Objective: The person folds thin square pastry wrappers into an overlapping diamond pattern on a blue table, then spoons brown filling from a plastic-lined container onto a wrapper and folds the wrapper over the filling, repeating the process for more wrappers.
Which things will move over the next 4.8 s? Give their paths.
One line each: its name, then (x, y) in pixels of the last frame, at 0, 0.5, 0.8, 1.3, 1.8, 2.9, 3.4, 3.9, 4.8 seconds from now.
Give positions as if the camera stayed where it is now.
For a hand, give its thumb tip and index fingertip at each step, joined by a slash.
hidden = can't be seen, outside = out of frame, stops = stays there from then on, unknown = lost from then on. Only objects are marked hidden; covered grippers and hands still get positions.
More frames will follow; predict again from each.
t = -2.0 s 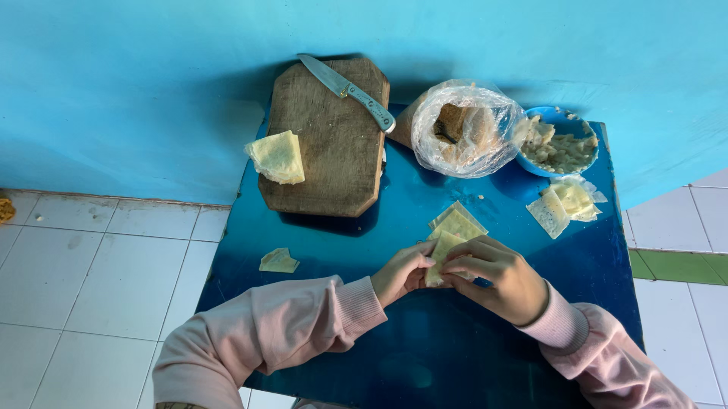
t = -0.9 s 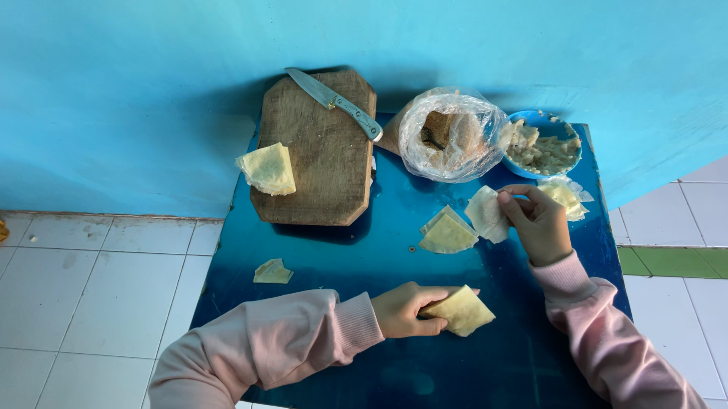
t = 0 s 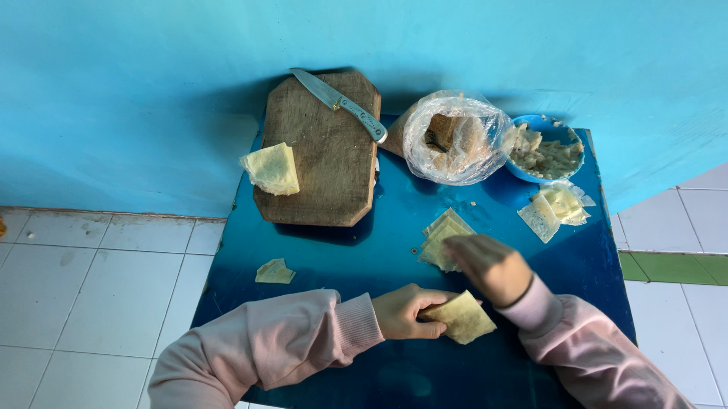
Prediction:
stack of square pastry wrappers: (464, 317) (465, 318) (464, 318) (465, 317) (444, 260) (446, 259) (444, 265) (448, 277) (463, 332)
thin square pastry wrapper: hidden hidden hidden hidden hidden hidden hidden (457, 262) (448, 250)
left hand: (442, 333)/(471, 302) (444, 334)/(472, 303) (444, 333)/(470, 303) (442, 332)/(470, 303) (419, 255)/(445, 247) (438, 267)/(450, 256) (445, 283)/(456, 261) (444, 289)/(459, 264) (443, 346)/(469, 328)
right hand: (452, 257)/(448, 244) (478, 246)/(483, 242) (478, 246)/(484, 245) (474, 255)/(484, 246) (477, 249)/(479, 241) (446, 285)/(448, 259) (460, 276)/(452, 263) (465, 256)/(460, 247) (456, 280)/(439, 259)

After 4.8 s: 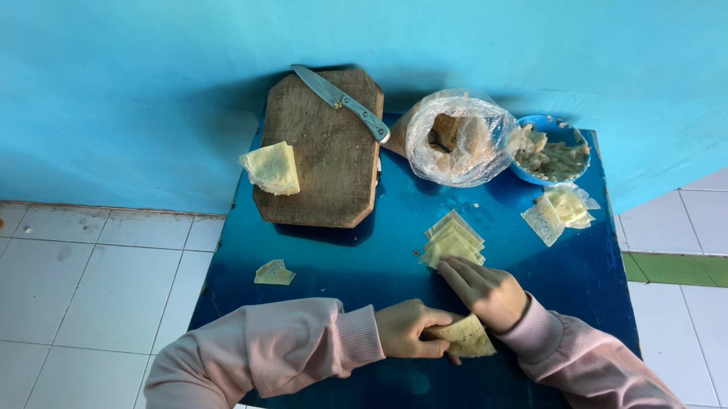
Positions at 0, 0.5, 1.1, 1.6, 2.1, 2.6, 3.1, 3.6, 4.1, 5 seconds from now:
stack of square pastry wrappers: (464, 336) (464, 338) (466, 340) (457, 290) (439, 271) (440, 272) (444, 286) (467, 324) (468, 335) (444, 276)
thin square pastry wrapper: hidden hidden hidden hidden hidden hidden (451, 272) (484, 233) (447, 265) (453, 272)
left hand: (444, 350)/(471, 332) (441, 349)/(468, 334) (443, 349)/(465, 339) (440, 299)/(459, 283) (421, 260)/(451, 262) (429, 282)/(453, 263) (439, 278)/(454, 270) (449, 328)/(454, 331) (452, 337)/(456, 337) (427, 275)/(444, 274)
right hand: (458, 283)/(441, 262) (454, 288)/(440, 262) (443, 284)/(437, 265) (461, 256)/(457, 242) (442, 304)/(441, 283) (447, 292)/(445, 277) (456, 269)/(455, 259) (493, 226)/(493, 219) (453, 284)/(443, 264) (458, 272)/(455, 262)

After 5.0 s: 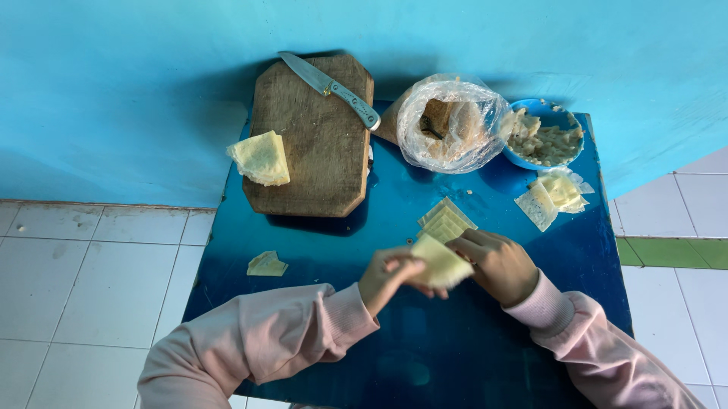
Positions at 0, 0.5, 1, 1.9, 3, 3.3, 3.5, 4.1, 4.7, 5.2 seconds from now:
stack of square pastry wrappers: (438, 264) (424, 241) (430, 250) (444, 266) (463, 354) (463, 354) (463, 355) (431, 242) (437, 257) (432, 262)
thin square pastry wrapper: hidden hidden hidden (467, 235) (442, 266) (443, 266) (442, 267) hidden hidden hidden
left hand: (421, 262)/(438, 262) (399, 238)/(424, 241) (414, 247)/(432, 258) (435, 289)/(432, 289) (439, 361)/(442, 360) (439, 362)/(443, 361) (438, 363)/(445, 359) (408, 250)/(427, 244) (420, 254)/(437, 255) (441, 291)/(440, 269)
right hand: (451, 259)/(449, 249) (458, 248)/(461, 237) (433, 280)/(427, 266) (491, 216)/(481, 211) (445, 302)/(427, 281) (446, 303)/(429, 282) (444, 304)/(427, 282) (450, 291)/(429, 278) (459, 281)/(444, 267) (452, 278)/(448, 262)

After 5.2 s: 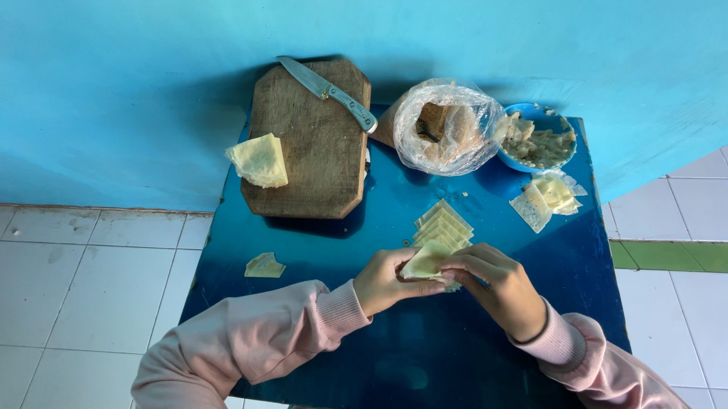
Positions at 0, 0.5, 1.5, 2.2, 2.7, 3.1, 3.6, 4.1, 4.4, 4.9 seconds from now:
stack of square pastry wrappers: (428, 262) (436, 280) (450, 346) (438, 274) (439, 286) (439, 291) stops
thin square pastry wrapper: hidden (453, 245) (433, 280) hidden hidden hidden hidden hidden hidden hidden
left hand: (437, 291)/(436, 269) (436, 297)/(443, 281) (439, 366)/(451, 344) (437, 296)/(445, 268) (430, 289)/(429, 250) (431, 294)/(428, 259) (433, 300)/(426, 290) (432, 324)/(423, 301) (427, 340)/(419, 306) (424, 313)/(427, 306)
right hand: (448, 278)/(444, 263) (479, 238)/(470, 233) (456, 313)/(437, 292) (465, 277)/(450, 270) (448, 292)/(456, 274) (453, 298)/(459, 290) (450, 302)/(457, 295) (491, 253)/(492, 241) (571, 168)/(545, 140) (522, 153)/(498, 134)

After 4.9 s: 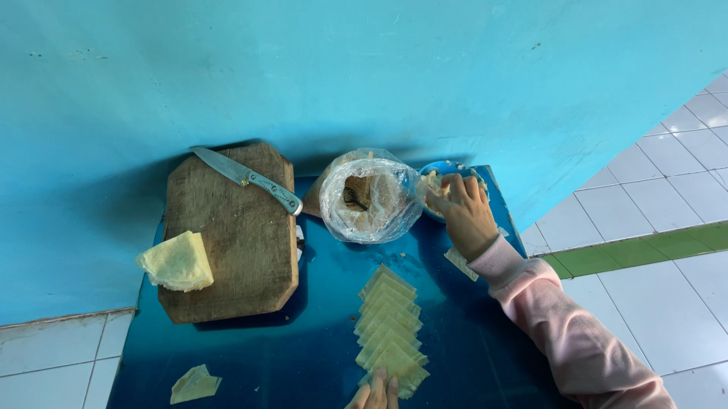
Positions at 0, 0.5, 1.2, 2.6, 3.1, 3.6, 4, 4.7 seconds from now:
left hand: (396, 386)/(397, 377) (390, 383)/(392, 380) outside/(400, 375) outside/(401, 388) outside/(402, 385) outside/(402, 384) (408, 407)/(395, 373) (405, 402)/(394, 371)
right hand: (451, 205)/(426, 191) (467, 202)/(441, 198) (437, 344)/(396, 347) (439, 336)/(397, 347) (435, 300)/(391, 317) (446, 285)/(409, 272) (443, 205)/(430, 189) (435, 192)/(438, 212)

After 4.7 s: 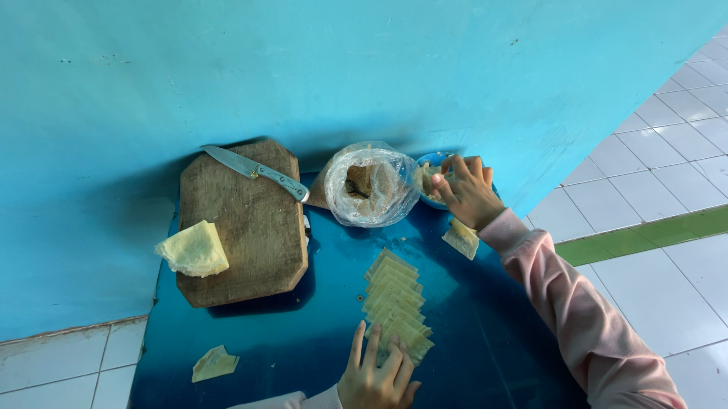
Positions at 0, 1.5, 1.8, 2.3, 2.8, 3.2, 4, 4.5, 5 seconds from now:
left hand: (413, 377)/(401, 350) (425, 392)/(409, 354) (424, 392)/(408, 354) (425, 394)/(409, 356) (423, 393)/(407, 355) (424, 393)/(408, 356) (423, 393)/(408, 354) (422, 386)/(407, 349) (423, 392)/(406, 357)
right hand: (432, 176)/(435, 198) (422, 304)/(397, 293) (424, 305)/(403, 283) (416, 327)/(389, 300) (422, 300)/(395, 281) (417, 274)/(392, 263) (424, 266)/(401, 243) (442, 318)/(406, 330) (426, 351)/(400, 324)

